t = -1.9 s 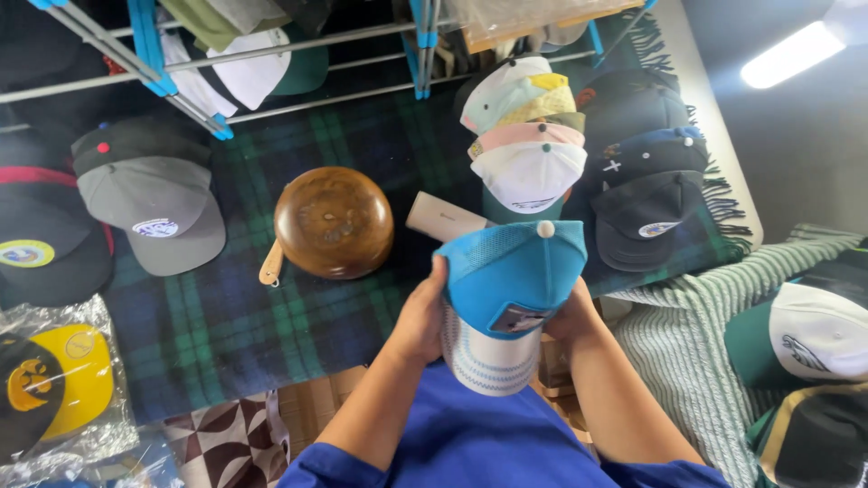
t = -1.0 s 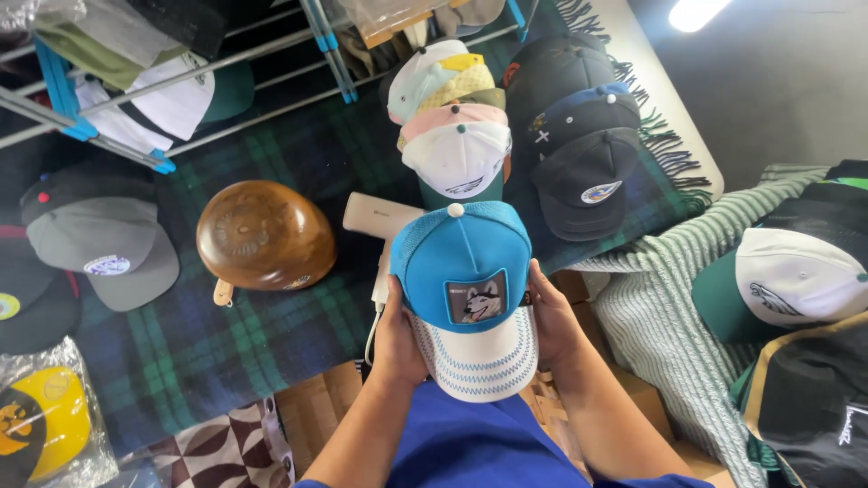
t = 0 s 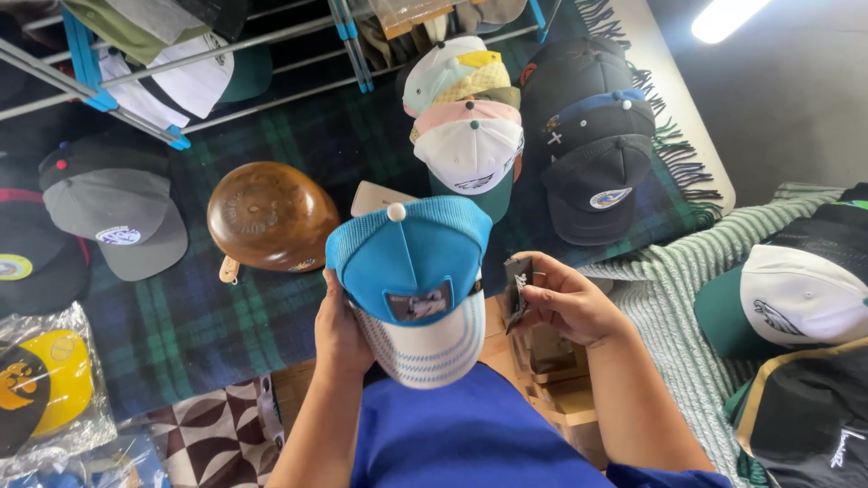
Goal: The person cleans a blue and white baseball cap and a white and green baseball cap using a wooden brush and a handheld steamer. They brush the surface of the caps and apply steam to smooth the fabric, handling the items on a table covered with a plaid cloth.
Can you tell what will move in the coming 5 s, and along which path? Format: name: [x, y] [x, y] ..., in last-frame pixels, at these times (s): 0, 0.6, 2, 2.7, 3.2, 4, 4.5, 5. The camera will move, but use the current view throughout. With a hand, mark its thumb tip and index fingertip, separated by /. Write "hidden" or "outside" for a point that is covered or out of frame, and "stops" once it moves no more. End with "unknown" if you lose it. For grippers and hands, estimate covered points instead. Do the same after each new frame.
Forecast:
blue and white baseball cap: [411, 287] [416, 237] [136, 282] [127, 241] [133, 236] stops
white and green baseball cap: [469, 163] [469, 163] [469, 163] [469, 163] [469, 163] [469, 163] [486, 170] [465, 212]
left hand: [319, 267]/[362, 284] [326, 226]/[373, 219] [55, 285]/[84, 291] [112, 256]/[90, 256] [98, 277]/[108, 277] [398, 225]/[406, 210] [461, 136]/[428, 159] [410, 208]/[417, 194]
right hand: [527, 290]/[511, 262] [499, 276]/[506, 274] [150, 264]/[181, 246] [125, 238]/[171, 218] [121, 257]/[140, 234] [496, 218]/[500, 211] [524, 204]/[533, 198] [516, 259]/[511, 252]

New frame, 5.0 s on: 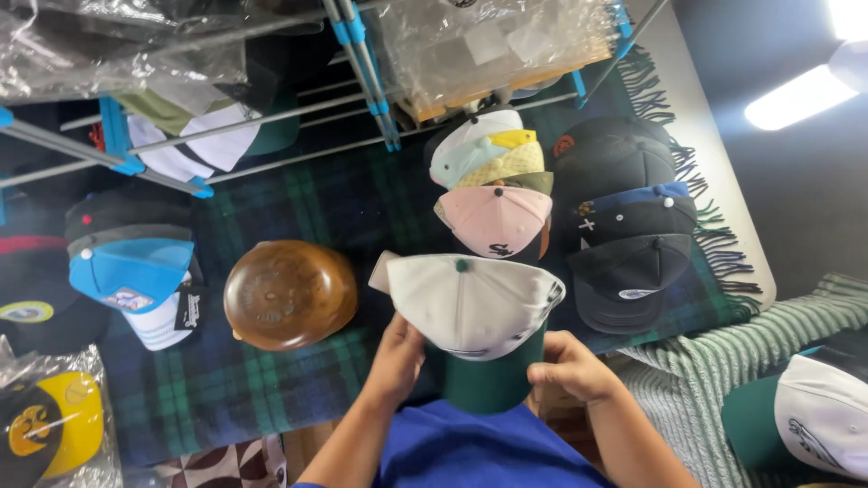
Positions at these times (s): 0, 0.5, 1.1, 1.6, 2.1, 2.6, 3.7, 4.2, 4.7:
white and green baseball cap: [475, 321] [377, 366] [308, 304] [304, 305] [300, 304] [304, 302] [330, 297] [321, 296] [313, 299]
wooden brush: [251, 287] [251, 287] [251, 287] [251, 287] [251, 287] [251, 287] [167, 278] [202, 268] [211, 324]
left hand: [417, 314]/[426, 289] [322, 359]/[323, 307] [244, 310]/[249, 302] [279, 344]/[280, 342] [274, 344]/[277, 345] [296, 351]/[284, 340] [176, 301]/[170, 286] [197, 301]/[202, 284] [230, 370]/[251, 348]
right hand: [524, 382]/[520, 370] [362, 337]/[352, 324] [313, 238]/[321, 234] [281, 256]/[290, 246] [295, 241]/[305, 241] [299, 273]/[316, 245] [336, 347]/[366, 327] [336, 349]/[368, 331] [333, 351]/[360, 341]

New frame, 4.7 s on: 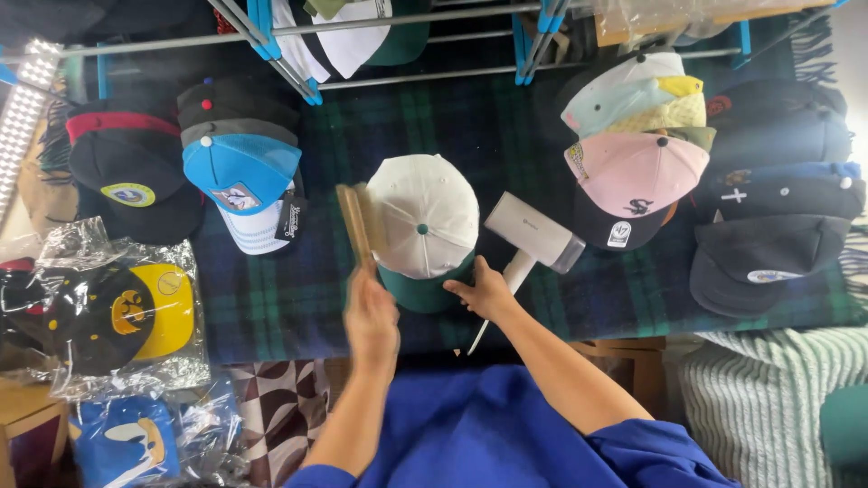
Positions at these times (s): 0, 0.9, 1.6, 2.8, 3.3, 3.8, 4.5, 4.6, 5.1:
wooden brush: [357, 230] [351, 238] [466, 185] [510, 246] [358, 130] [412, 172] [336, 164] [390, 199] [345, 225]
left hand: [367, 282]/[377, 265] [344, 274]/[345, 260] [434, 162]/[435, 161] [483, 241]/[477, 234] [323, 157]/[316, 142] [349, 212]/[356, 190] [309, 222]/[306, 197] [337, 245]/[337, 218] [327, 271]/[318, 248]

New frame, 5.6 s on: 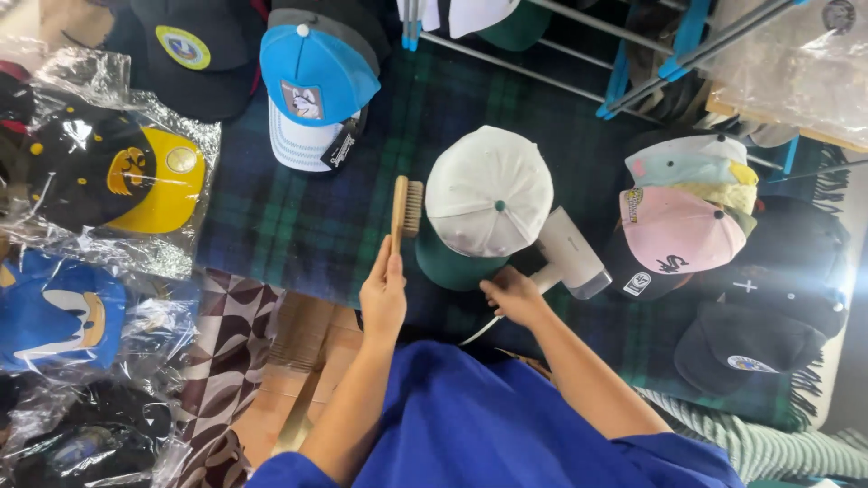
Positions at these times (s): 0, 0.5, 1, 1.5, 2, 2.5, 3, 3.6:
white and green baseball cap: [484, 205] [508, 203] [508, 203] [503, 199] [505, 202] [509, 208] [506, 210] [492, 204]
wooden brush: [401, 214] [538, 201] [587, 242] [552, 195] [564, 172] [552, 192] [573, 194] [515, 300]
left hand: [393, 257]/[388, 238] [524, 253]/[517, 241] [566, 305]/[551, 301] [515, 173]/[525, 144] [515, 182]/[528, 149] [516, 181]/[531, 149] [512, 178]/[526, 148] [481, 172]/[485, 139]
right hand: [480, 281]/[490, 285] [554, 276]/[537, 270] [562, 270]/[561, 265] [532, 245]/[555, 209] [560, 200]/[573, 175] [553, 232]/[543, 207] [558, 219]/[562, 192] [522, 321]/[525, 299]

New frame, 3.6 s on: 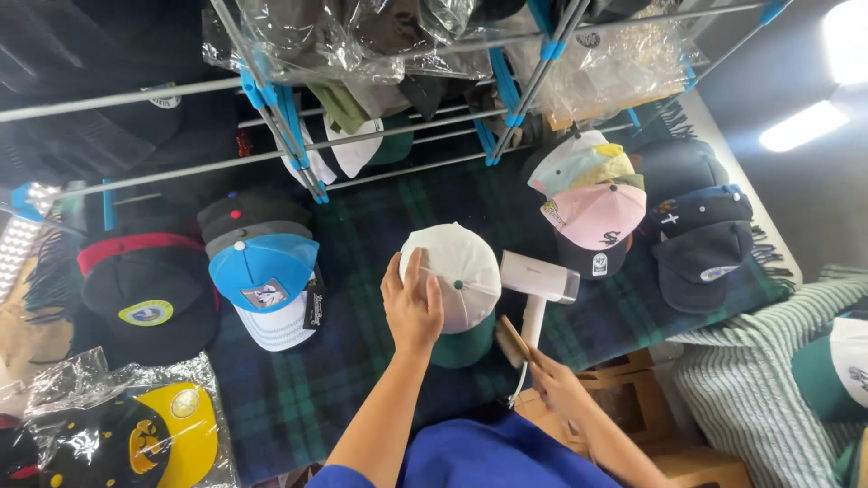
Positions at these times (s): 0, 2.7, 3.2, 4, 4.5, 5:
wooden brush: [517, 346] [509, 254] [515, 299] [509, 246] [512, 285] [491, 237]
right hand: [533, 360]/[523, 339] [519, 276]/[519, 255] [524, 312]/[514, 311] [522, 274]/[515, 242] [526, 313]/[521, 281] [505, 268]/[499, 248]

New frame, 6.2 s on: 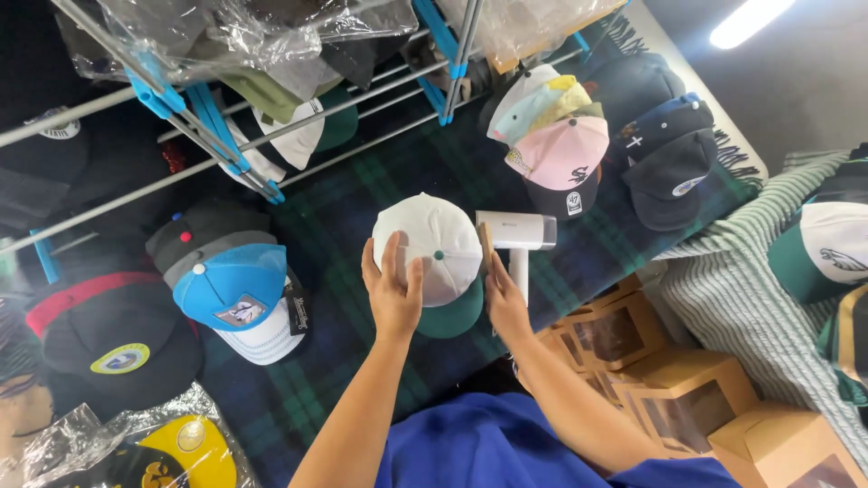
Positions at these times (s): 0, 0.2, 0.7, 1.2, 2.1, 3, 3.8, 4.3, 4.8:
wooden brush: [487, 252] [487, 332] [449, 330] [466, 205] [352, 241] [482, 309] [473, 313] [467, 316] [569, 236]
left hand: [419, 259]/[395, 231] [391, 266]/[371, 244] [363, 304]/[410, 303] [395, 308]/[406, 325] [440, 322]/[443, 321] [389, 312]/[420, 313] [375, 322]/[423, 323] [431, 322]/[422, 332] [439, 334]/[433, 341]
right hand: [489, 283]/[491, 259] [502, 355]/[497, 329] [491, 349]/[457, 331] [496, 236]/[485, 223] [376, 225]/[372, 232] [502, 334]/[486, 318] unknown

